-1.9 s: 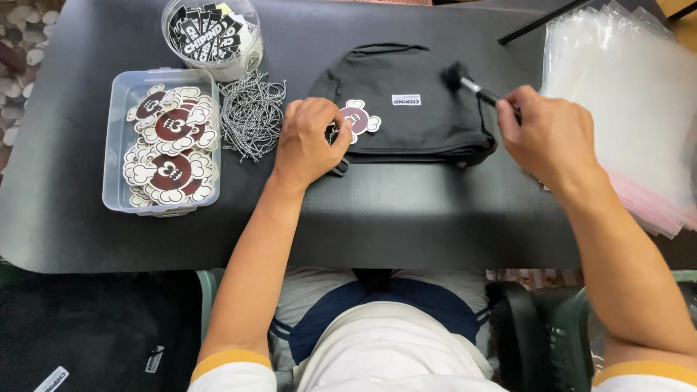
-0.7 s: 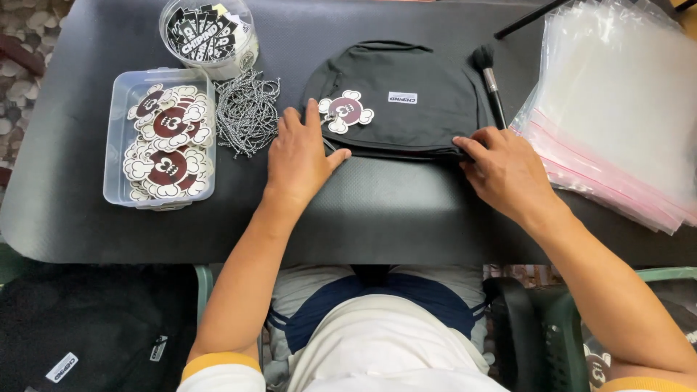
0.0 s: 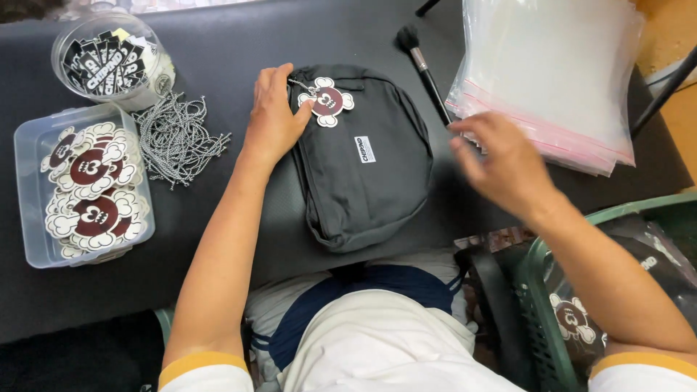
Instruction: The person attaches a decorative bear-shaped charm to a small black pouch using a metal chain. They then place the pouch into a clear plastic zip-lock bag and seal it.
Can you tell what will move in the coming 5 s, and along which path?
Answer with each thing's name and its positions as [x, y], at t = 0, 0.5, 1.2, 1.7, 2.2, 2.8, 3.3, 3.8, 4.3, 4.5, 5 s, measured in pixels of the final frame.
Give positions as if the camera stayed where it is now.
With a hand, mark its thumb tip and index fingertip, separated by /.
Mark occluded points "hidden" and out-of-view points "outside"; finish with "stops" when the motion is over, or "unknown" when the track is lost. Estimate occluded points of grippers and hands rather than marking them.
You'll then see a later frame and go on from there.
small black pouch with bear tag: [362, 156] [369, 162] [363, 169] stops
clear zip-lock bag: hidden [548, 68] [504, 74] [334, 72] [314, 40] stops
left hand: [310, 103]/[291, 67] [321, 101]/[305, 73] [361, 78]/[375, 102] [287, 65]/[291, 69] [306, 92]/[300, 92] [301, 96]/[298, 91] [305, 75]/[303, 78] [290, 81]/[299, 76] [273, 87]/[270, 80] [274, 84]/[275, 85] [260, 54]/[260, 56]
right hand: [455, 144]/[453, 129] [530, 112]/[529, 115] [428, 139]/[419, 130] [369, 140]/[364, 136] [339, 90]/[343, 86] [372, 80]/[371, 77] [380, 64]/[371, 64] [404, 56]/[386, 62] [397, 63]/[392, 48] [384, 53]/[390, 22] [375, 102]/[384, 72]

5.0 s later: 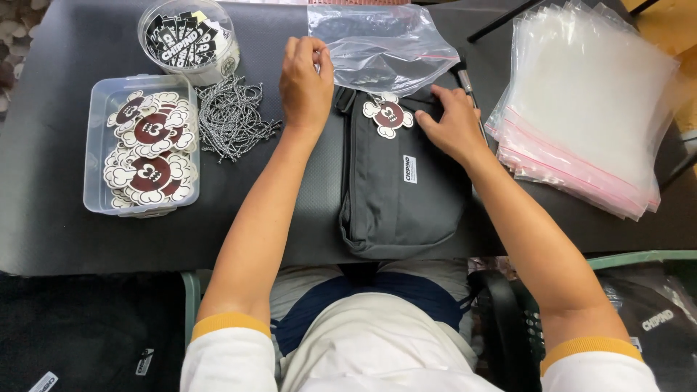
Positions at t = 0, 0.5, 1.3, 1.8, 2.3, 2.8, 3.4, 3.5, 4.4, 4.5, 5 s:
small black pouch with bear tag: [404, 172] [402, 197] [382, 172] [371, 161] [368, 130] [366, 119] [368, 136] [370, 141] [367, 122] [372, 141] [367, 123]
clear zip-lock bag: [379, 48] [374, 47] [362, 53] [356, 55] [355, 55] [353, 57] [367, 68] [367, 72] [358, 67] [369, 78] [368, 78]
left hand: [323, 52]/[323, 54] [316, 45]/[315, 46] [340, 111]/[339, 106] [336, 116]/[335, 110] [329, 115]/[336, 112] [326, 122]/[331, 116] [319, 141]/[325, 129] [318, 148]/[318, 132] [314, 143]/[324, 135] [317, 155]/[327, 149] [311, 153]/[321, 145]
right hand: [419, 113]/[431, 88] [437, 137]/[439, 123] [433, 100]/[444, 96] [388, 265]/[380, 206] [420, 166]/[392, 169] [428, 167]/[403, 155] [421, 134]/[436, 115] [423, 153]/[447, 124] [396, 181]/[394, 172] [384, 210]/[378, 199] [381, 183]/[383, 178]

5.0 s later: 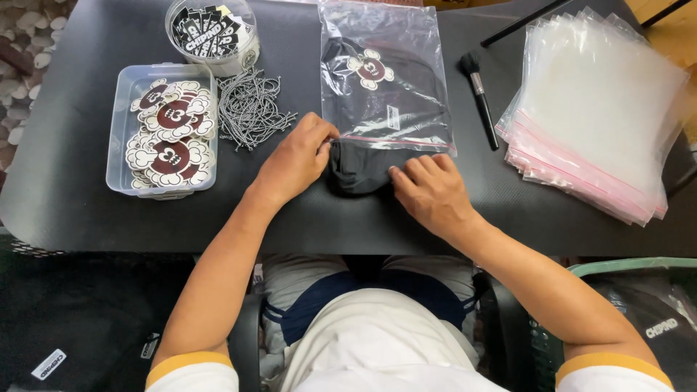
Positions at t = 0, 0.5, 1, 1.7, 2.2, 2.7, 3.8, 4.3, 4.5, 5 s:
small black pouch with bear tag: [384, 115] [379, 91] [374, 78] [379, 87] [380, 90] [380, 90] [375, 91] [377, 89] stops
clear zip-lock bag: [384, 76] [377, 68] [373, 65] [379, 88] stops
left hand: [326, 147]/[335, 139] [326, 136]/[336, 121] [324, 134]/[335, 122] [332, 161]/[335, 143] [333, 152]/[339, 142] [332, 156]/[342, 144] [318, 143]/[316, 139] [318, 146]/[318, 140] [319, 146]/[318, 141] [318, 156]/[324, 152]
right hand: [393, 178]/[395, 173] [400, 146]/[403, 141] [394, 134]/[401, 117] [410, 153]/[406, 129] [420, 166]/[428, 134] [419, 172]/[423, 141] [328, 147]/[337, 127] [333, 142]/[319, 118] [331, 145]/[318, 127] [351, 155]/[329, 131]

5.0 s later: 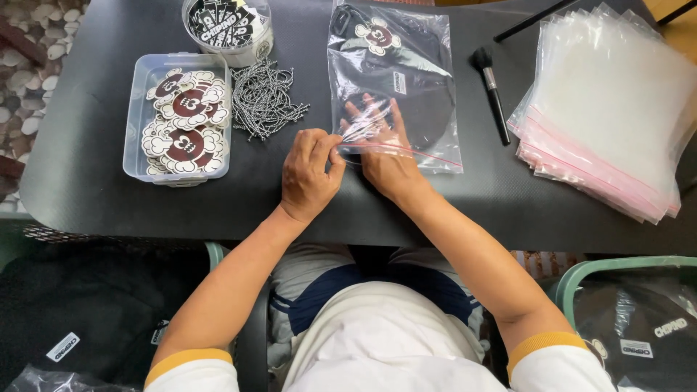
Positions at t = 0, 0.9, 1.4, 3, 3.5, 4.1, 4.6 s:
left hand: [332, 147]/[339, 142] [348, 163]/[364, 144] [335, 167]/[327, 120] unknown
right hand: [363, 147]/[343, 123] [459, 177]/[459, 142] [457, 160]/[464, 166] [470, 154]/[477, 161] [470, 155]/[476, 161] [462, 153]/[489, 125] [431, 177]/[437, 164]

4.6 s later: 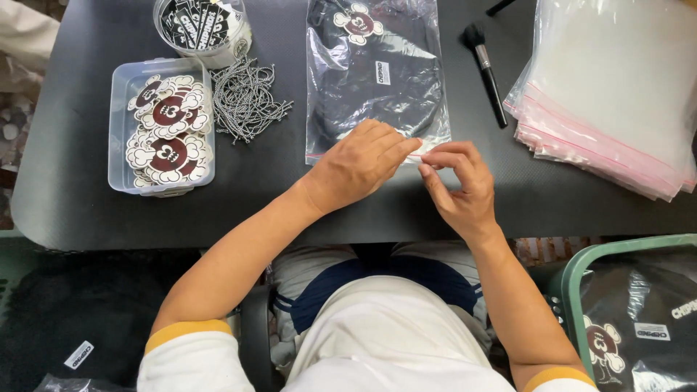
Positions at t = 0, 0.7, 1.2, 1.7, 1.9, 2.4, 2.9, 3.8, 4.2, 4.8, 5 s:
black-and-white logo sticker: hidden [396, 152] [378, 104] [388, 108] stops
left hand: [404, 152]/[423, 137] [380, 117]/[378, 119] [382, 124]/[380, 121] [323, 142]/[307, 128] [314, 149]/[308, 133] [312, 160]/[311, 145] [355, 176]/[376, 151] [391, 165]/[384, 174] [385, 157]/[381, 170] [388, 161]/[381, 173] [388, 165]/[383, 174]
right hand: [418, 168]/[422, 154] [410, 173]/[401, 169] [386, 154]/[390, 130] [464, 144]/[471, 137] [455, 149]/[462, 133] [453, 161]/[452, 154] [449, 164]/[445, 161] [454, 178]/[443, 164] [452, 182]/[439, 162] [449, 185]/[436, 163] [444, 186]/[429, 161]

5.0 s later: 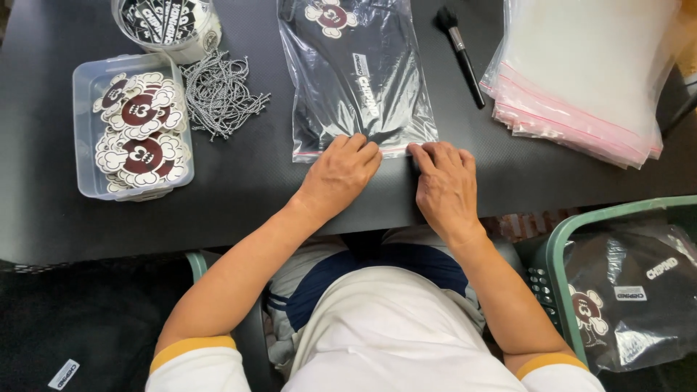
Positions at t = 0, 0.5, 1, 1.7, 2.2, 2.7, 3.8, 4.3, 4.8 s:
left hand: [372, 154]/[367, 164] [373, 153]/[372, 159] [372, 156]/[371, 162] [372, 157]/[374, 160] [376, 160]/[375, 158] [388, 147]/[387, 152] [388, 152]/[383, 163] stops
right hand: [428, 171]/[412, 148] [426, 171]/[407, 149] [437, 140]/[451, 151] [432, 141]/[441, 124] [442, 144]/[439, 137] [439, 155]/[435, 143] [430, 166]/[421, 150] [429, 170]/[417, 151] [422, 174]/[405, 152]

